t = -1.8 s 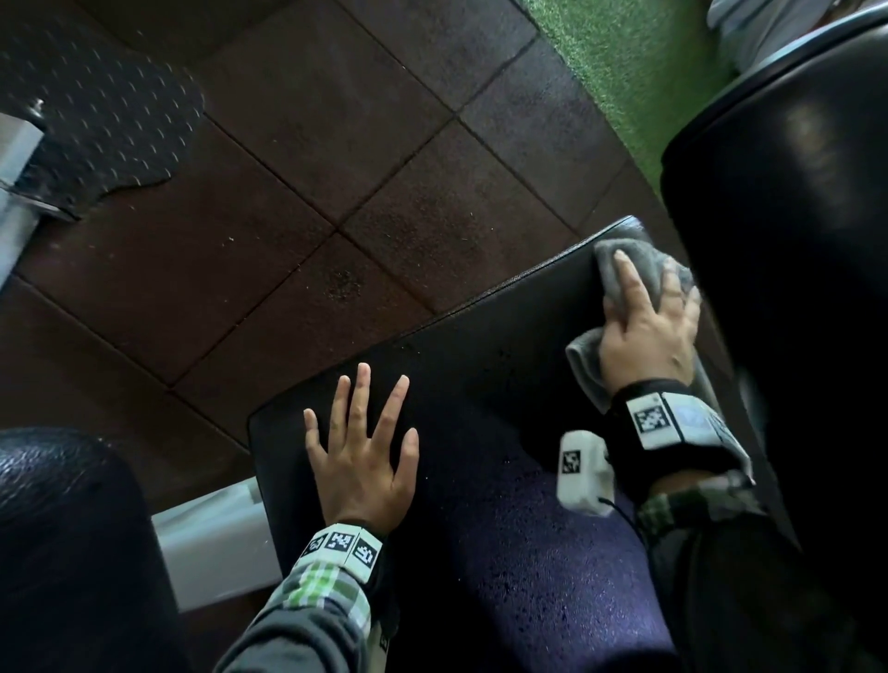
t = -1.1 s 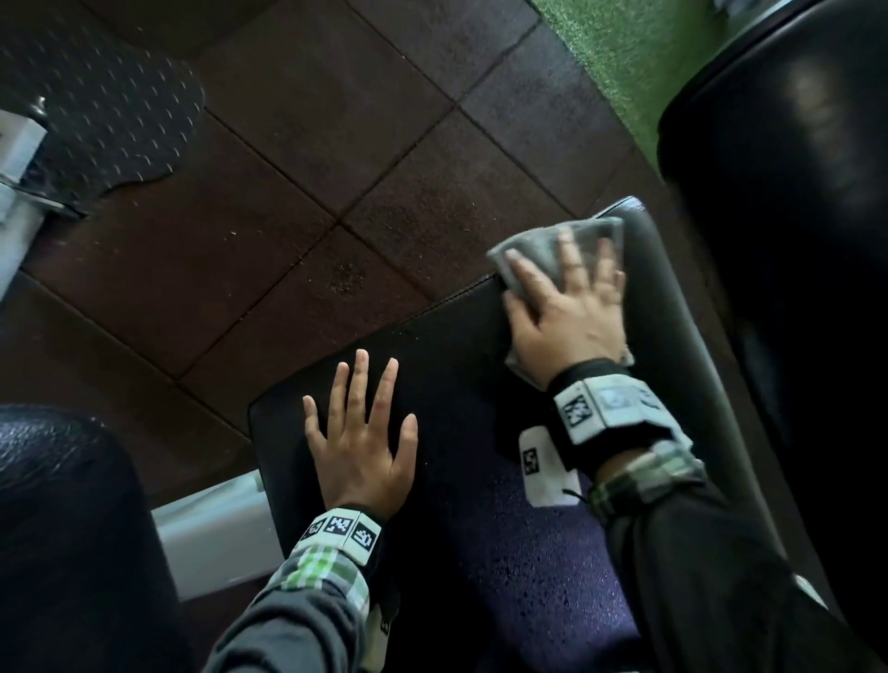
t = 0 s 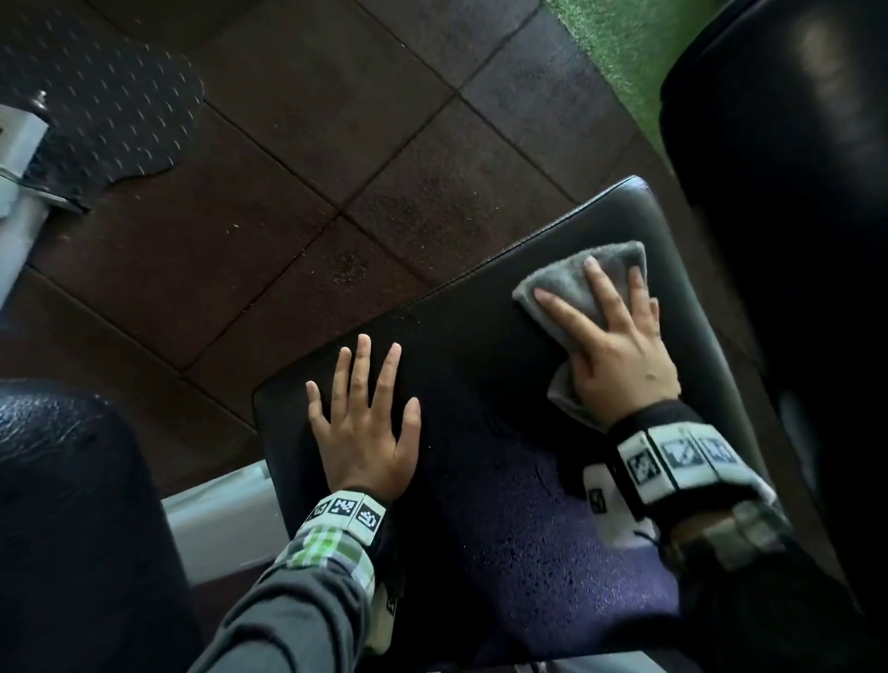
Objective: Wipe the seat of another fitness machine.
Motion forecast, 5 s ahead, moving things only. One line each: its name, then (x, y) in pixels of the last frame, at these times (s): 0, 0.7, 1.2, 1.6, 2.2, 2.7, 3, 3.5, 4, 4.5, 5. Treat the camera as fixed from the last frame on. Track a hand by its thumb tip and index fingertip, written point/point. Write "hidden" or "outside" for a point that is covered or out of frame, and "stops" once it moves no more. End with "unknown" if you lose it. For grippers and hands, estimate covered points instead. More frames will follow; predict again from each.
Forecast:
gray cleaning cloth: (588, 314) (612, 337) (625, 444) (553, 420) (564, 408) (647, 447) (570, 546) (621, 500) (655, 524) (584, 571) (564, 588)
left hand: (410, 402)/(392, 347) (409, 399)/(391, 347) (410, 400)/(390, 346) (408, 399)/(390, 346) (409, 398)/(390, 345) (411, 398)/(391, 344) (410, 399)/(391, 345) (410, 399)/(390, 345) (410, 398)/(390, 344) (446, 434)/(410, 378) (610, 617)/(577, 533)
right hand: (571, 343)/(541, 290) (584, 360)/(564, 306) (600, 484)/(581, 425) (533, 455)/(508, 406) (543, 445)/(516, 391) (613, 469)/(608, 416) (546, 584)/(521, 530) (585, 522)/(581, 465) (624, 545)/(620, 485) (574, 627)/(550, 554) (719, 557)/(733, 501)

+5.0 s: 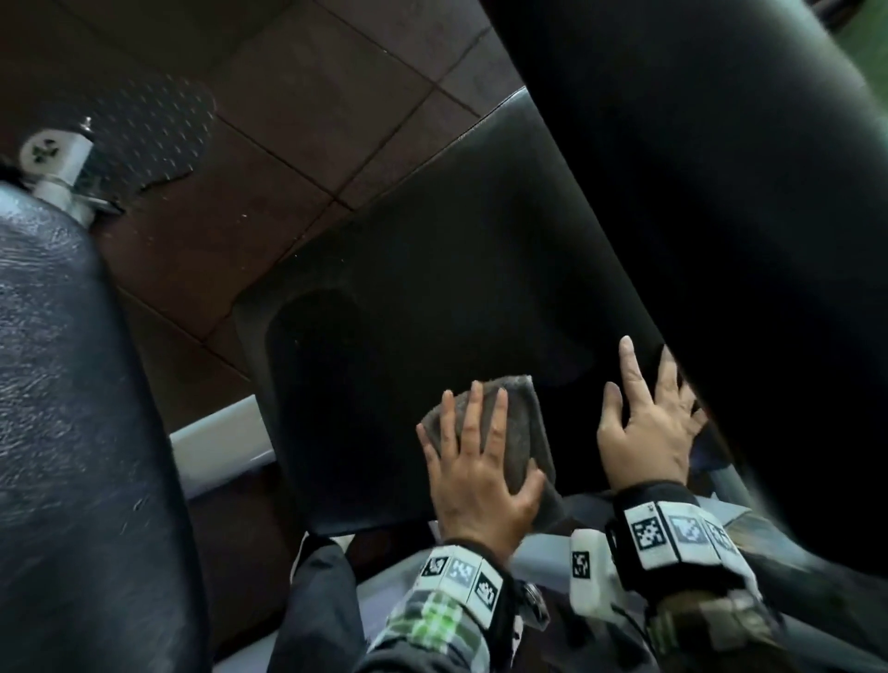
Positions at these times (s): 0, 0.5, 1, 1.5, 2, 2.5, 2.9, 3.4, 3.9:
gray cleaning cloth: (493, 441) (432, 406) (488, 458) (434, 485) (400, 415) (489, 421) (441, 375) (381, 359) (403, 302)
left hand: (537, 466)/(502, 392) (460, 397)/(435, 353) (534, 444)/(518, 397) (476, 480)/(448, 429) (423, 392)/(399, 354) (526, 410)/(524, 366) (503, 386)/(479, 334) (425, 353)/(405, 316) (439, 301)/(434, 266)
right hand: (614, 383)/(627, 336) (609, 385)/(628, 334) (608, 385)/(631, 334) (606, 384)/(624, 334) (607, 385)/(626, 336) (542, 360)/(579, 301) (535, 344)/(575, 286) stops

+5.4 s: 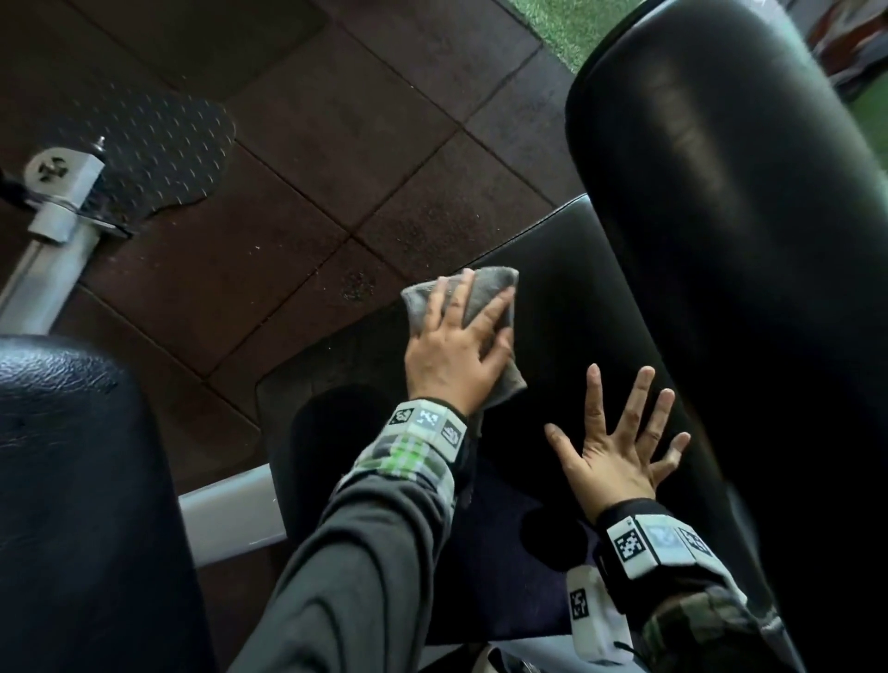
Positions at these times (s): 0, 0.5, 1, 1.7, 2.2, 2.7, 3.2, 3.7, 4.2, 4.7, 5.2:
gray cleaning cloth: (465, 330) (478, 385) (406, 383) (338, 357) (394, 347) (408, 421) (314, 459) (336, 423) (399, 470) (361, 601) (353, 555)
left hand: (507, 333)/(504, 292) (529, 393)/(524, 349) (450, 380)/(432, 343) (363, 333)/(341, 314) (431, 337)/(414, 302) (452, 414)/(433, 374) (327, 433)/(298, 415) (362, 400)/(338, 373) (438, 457)/(416, 416) (387, 582)/(356, 554) (373, 529)/(350, 497)

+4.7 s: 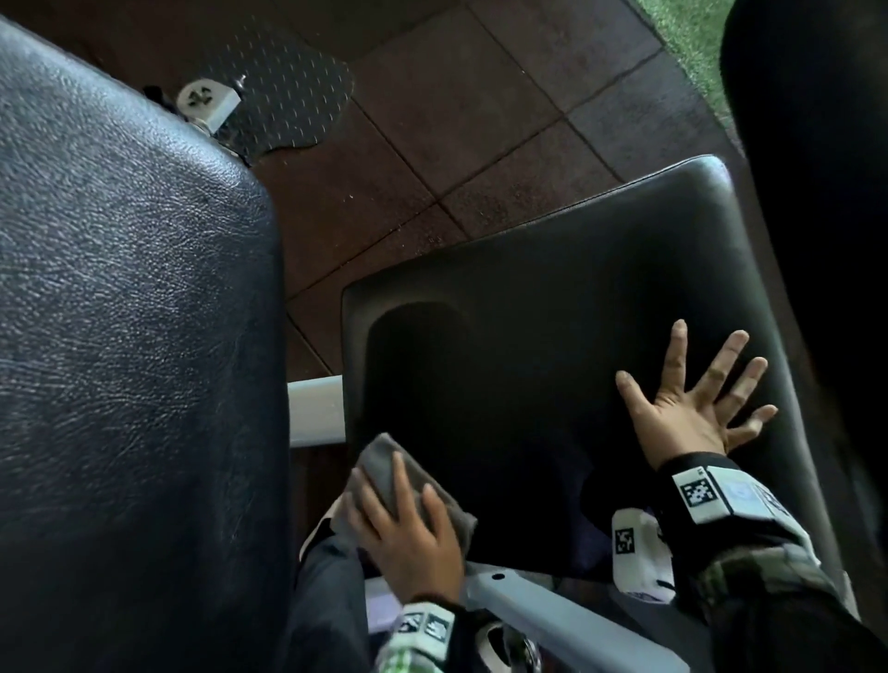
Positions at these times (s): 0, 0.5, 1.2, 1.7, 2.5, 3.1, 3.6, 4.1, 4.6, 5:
gray cleaning cloth: (401, 501) (402, 456) (576, 435) (569, 429) (586, 306) (625, 199) (637, 195) (563, 216) (432, 261) (444, 260)
left hand: (429, 489)/(403, 460) (426, 436)/(408, 405) (556, 453)/(599, 403) (583, 456)/(567, 394) (633, 311)/(608, 255) (661, 184)/(660, 167) (660, 176)/(648, 182) (618, 209)/(619, 177) (477, 236)/(462, 236) (481, 232)/(470, 232)
right hand: (613, 372)/(673, 321) (616, 373)/(678, 321) (596, 470)/(616, 424) (594, 450)/(632, 402) (652, 368)/(704, 366) (680, 314)/(684, 354) (714, 300)/(659, 353) (675, 275)/(683, 347) (647, 337)/(729, 377) (633, 364)/(750, 368)

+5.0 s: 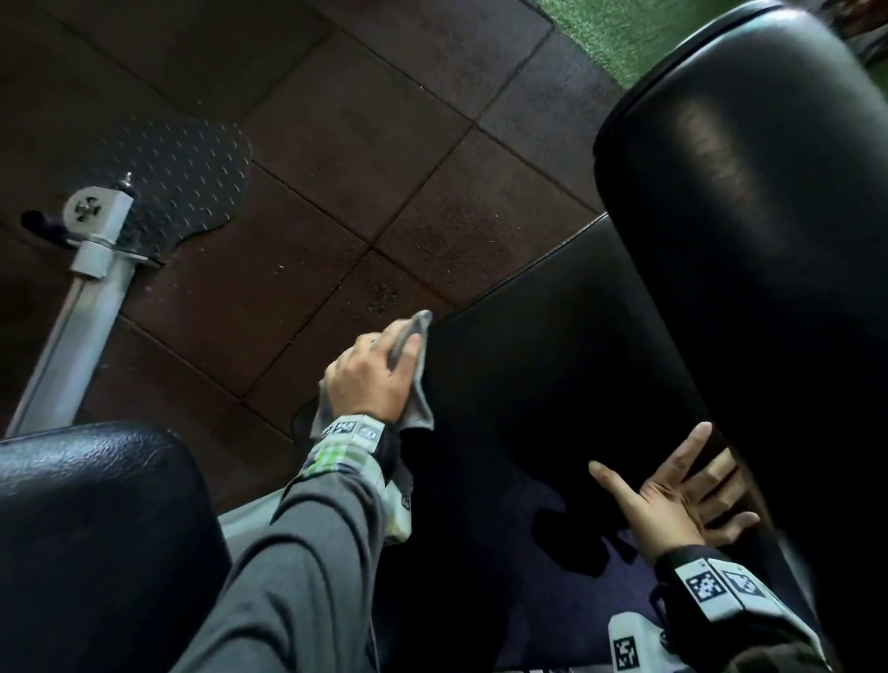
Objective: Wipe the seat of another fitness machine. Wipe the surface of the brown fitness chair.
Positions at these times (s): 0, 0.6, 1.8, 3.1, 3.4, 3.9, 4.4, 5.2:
gray cleaning cloth: (386, 372) (327, 438) (434, 593) (652, 635) (681, 651) (577, 658) outside hidden
left hand: (415, 341)/(406, 328) (320, 404)/(293, 391) (454, 558)/(439, 520) (494, 560)/(497, 499) (495, 560)/(497, 499) (488, 548)/(495, 497) (491, 549)/(498, 495) unknown
right hand: (594, 458)/(705, 431) (583, 456)/(709, 426) (621, 525)/(667, 471) (590, 592)/(686, 603) (638, 610)/(740, 641) (552, 625)/(642, 653) (434, 652)/(533, 665) unknown

